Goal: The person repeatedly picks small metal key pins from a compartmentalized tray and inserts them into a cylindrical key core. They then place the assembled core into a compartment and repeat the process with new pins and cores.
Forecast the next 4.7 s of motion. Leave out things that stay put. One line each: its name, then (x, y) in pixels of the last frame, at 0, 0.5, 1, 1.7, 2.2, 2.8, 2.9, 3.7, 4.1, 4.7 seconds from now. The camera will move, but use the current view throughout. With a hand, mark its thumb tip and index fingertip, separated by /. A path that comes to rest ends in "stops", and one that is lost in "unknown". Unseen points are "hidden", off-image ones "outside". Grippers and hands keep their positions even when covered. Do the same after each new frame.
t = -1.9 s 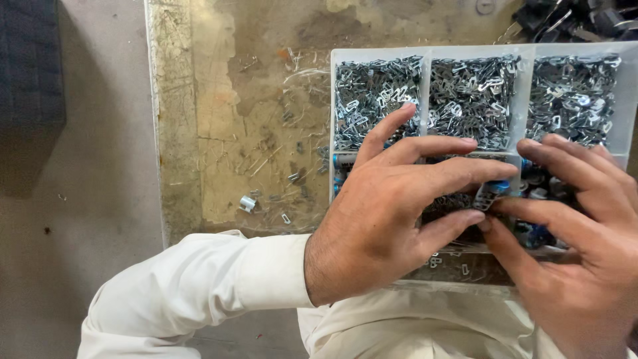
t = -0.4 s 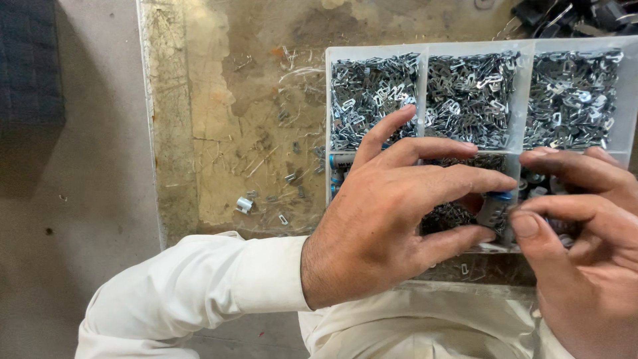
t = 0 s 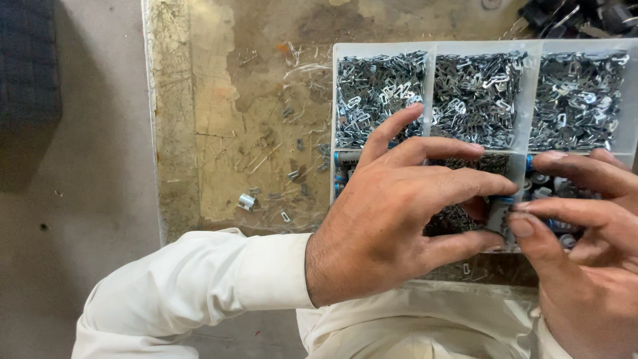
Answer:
grey lock core with blue cap: (500, 214) (500, 213) (500, 202) (496, 198) (449, 339) (446, 342) (454, 351) (447, 346) (372, 302) (347, 289)
black-headed keys on a ring: hidden hidden hidden hidden hidden outside outside (606, 266) stops
left hand: (494, 252)/(508, 188) (486, 247)/(519, 190) (492, 235)/(522, 176) (479, 226)/(519, 174) (438, 350)/(452, 324) outside/(445, 322) outside/(454, 331) outside/(449, 324) (384, 325)/(371, 280) (357, 312)/(342, 268)
right hand: (511, 218)/(526, 217) (519, 213)/(526, 215) (502, 215)/(520, 206) (511, 221)/(517, 209) (637, 292)/outside outside outside (620, 278)/outside (413, 311)/(409, 299) (382, 296)/(372, 280)

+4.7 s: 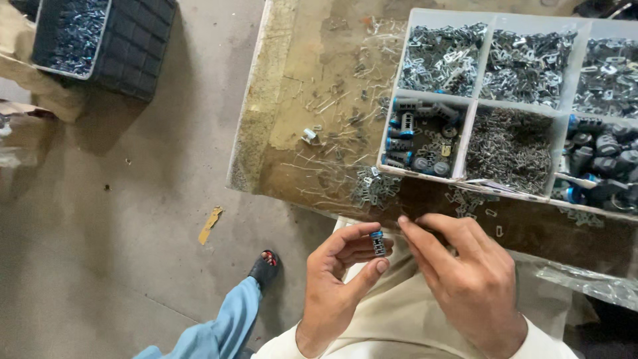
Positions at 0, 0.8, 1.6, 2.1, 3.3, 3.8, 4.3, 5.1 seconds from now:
grey lock core with blue cap: (379, 244) (455, 277) (454, 276) (459, 281) (461, 273) (470, 280) (471, 285) (475, 283)
left hand: (386, 265)/(376, 228) (453, 301)/(458, 257) (456, 301)/(455, 259) (457, 303)/(461, 261) (466, 297)/(458, 253) (468, 304)/(472, 260) (474, 308)/(469, 267) (478, 307)/(474, 268)
right hand: (413, 245)/(406, 218) (465, 280)/(473, 266) (495, 276)/(502, 258) (471, 285)/(479, 272) (476, 282)/(487, 268) (480, 290)/(489, 275) (572, 266)/(584, 245) (536, 275)/(556, 250)

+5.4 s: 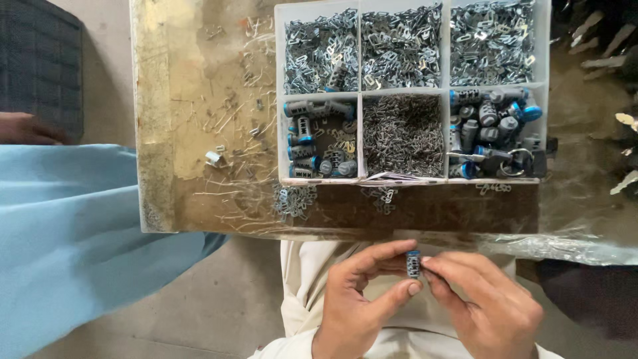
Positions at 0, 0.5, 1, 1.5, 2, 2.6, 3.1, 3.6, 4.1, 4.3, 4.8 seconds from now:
grey lock core with blue cap: (413, 264) (408, 263) (399, 262) (385, 257) (397, 263) (399, 263) (383, 257) (398, 263) (401, 262) (407, 264) (406, 275)
left hand: (417, 288)/(412, 245) (408, 288)/(404, 243) (404, 287)/(398, 243) (391, 281)/(384, 238) (399, 286)/(395, 241) (400, 287)/(395, 241) (390, 281)/(381, 235) (402, 287)/(396, 242) (402, 287)/(398, 239) (399, 281)/(404, 243) (406, 288)/(402, 263)
right hand: (434, 269)/(441, 252) (418, 275)/(427, 261) (424, 259)/(424, 241) (421, 249)/(430, 237) (413, 276)/(417, 260) (412, 277)/(417, 261) (411, 246)/(408, 225) (420, 267)/(424, 251) (420, 275)/(419, 257) (421, 267)/(423, 244) (507, 195)/(538, 166)

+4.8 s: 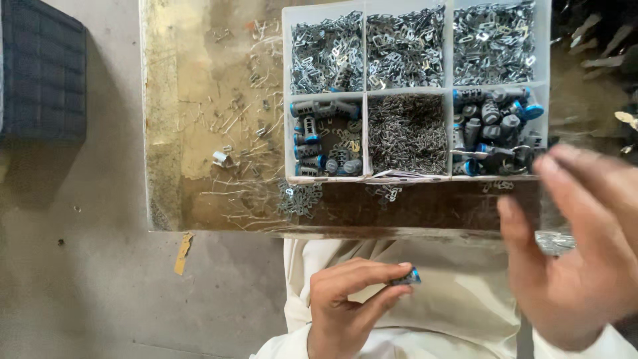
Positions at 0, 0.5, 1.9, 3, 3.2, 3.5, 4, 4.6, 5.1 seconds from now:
black-headed keys on a ring: (510, 159) (453, 267) hidden hidden hidden hidden hidden hidden hidden
grey lock core with blue cap: hidden hidden (385, 229) (410, 106) (412, 109) stops
left hand: (407, 291)/(403, 266) (397, 291)/(395, 270) (370, 233)/(369, 212) (402, 126)/(422, 77) (403, 137)/(419, 86) (405, 137)/(417, 87) (411, 141)/(421, 83) (407, 139)/(414, 85) (408, 140)/(417, 85)
right hand: (506, 199)/(536, 171) (456, 260)/(450, 248) (403, 237)/(404, 199) (432, 144)/(437, 117) (436, 145)/(441, 116) (436, 145)/(448, 118) (439, 144)/(444, 120) (442, 139)/(445, 120) (440, 148)/(451, 132)

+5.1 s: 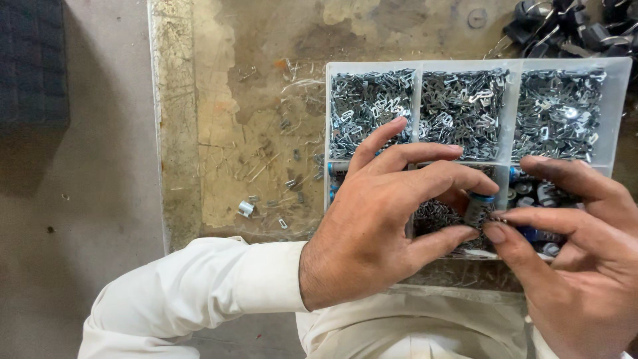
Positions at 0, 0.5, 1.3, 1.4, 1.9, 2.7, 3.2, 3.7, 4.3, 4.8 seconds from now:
left hand: (468, 239)/(491, 183) (466, 241)/(490, 186) (464, 236)/(488, 182) (470, 234)/(495, 179) (465, 241)/(493, 189) (465, 239)/(507, 198) (466, 240)/(498, 191) (465, 245)/(497, 198) (465, 236)/(489, 183) (469, 239)/(495, 185)
right hand: (491, 227)/(506, 210) (496, 225)/(506, 219) (496, 223)/(508, 214) (492, 216)/(502, 206) (494, 224)/(501, 217) (496, 222)/(511, 217) (484, 223)/(494, 203) (500, 224)/(509, 219) (478, 225)/(493, 203) (496, 222)/(508, 213)

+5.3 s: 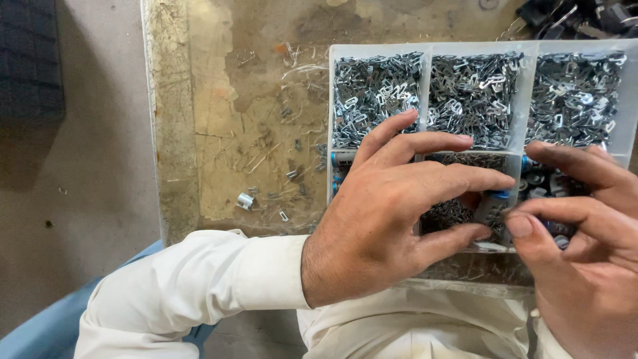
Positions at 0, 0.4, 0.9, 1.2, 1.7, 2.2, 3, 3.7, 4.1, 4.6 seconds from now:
grey lock core with blue cap: (492, 207) (493, 209) (494, 211) (491, 206) (493, 206) (491, 204) (487, 193) (491, 205) (491, 195) (492, 208)
left hand: (482, 242)/(509, 185) (483, 245)/(508, 187) (481, 243)/(511, 189) (480, 238)/(506, 182) (482, 239)/(504, 181) (478, 236)/(507, 178) (475, 224)/(504, 166) (479, 239)/(512, 182) (484, 229)/(511, 169) (483, 238)/(516, 183)
right hand: (512, 218)/(520, 218) (511, 218)/(521, 226) (501, 219)/(517, 225) (503, 223)/(518, 224) (505, 223)/(519, 224) (510, 217)/(522, 220) (480, 221)/(497, 195) (506, 219)/(517, 210) (502, 232)/(510, 216) (508, 220)/(517, 212)

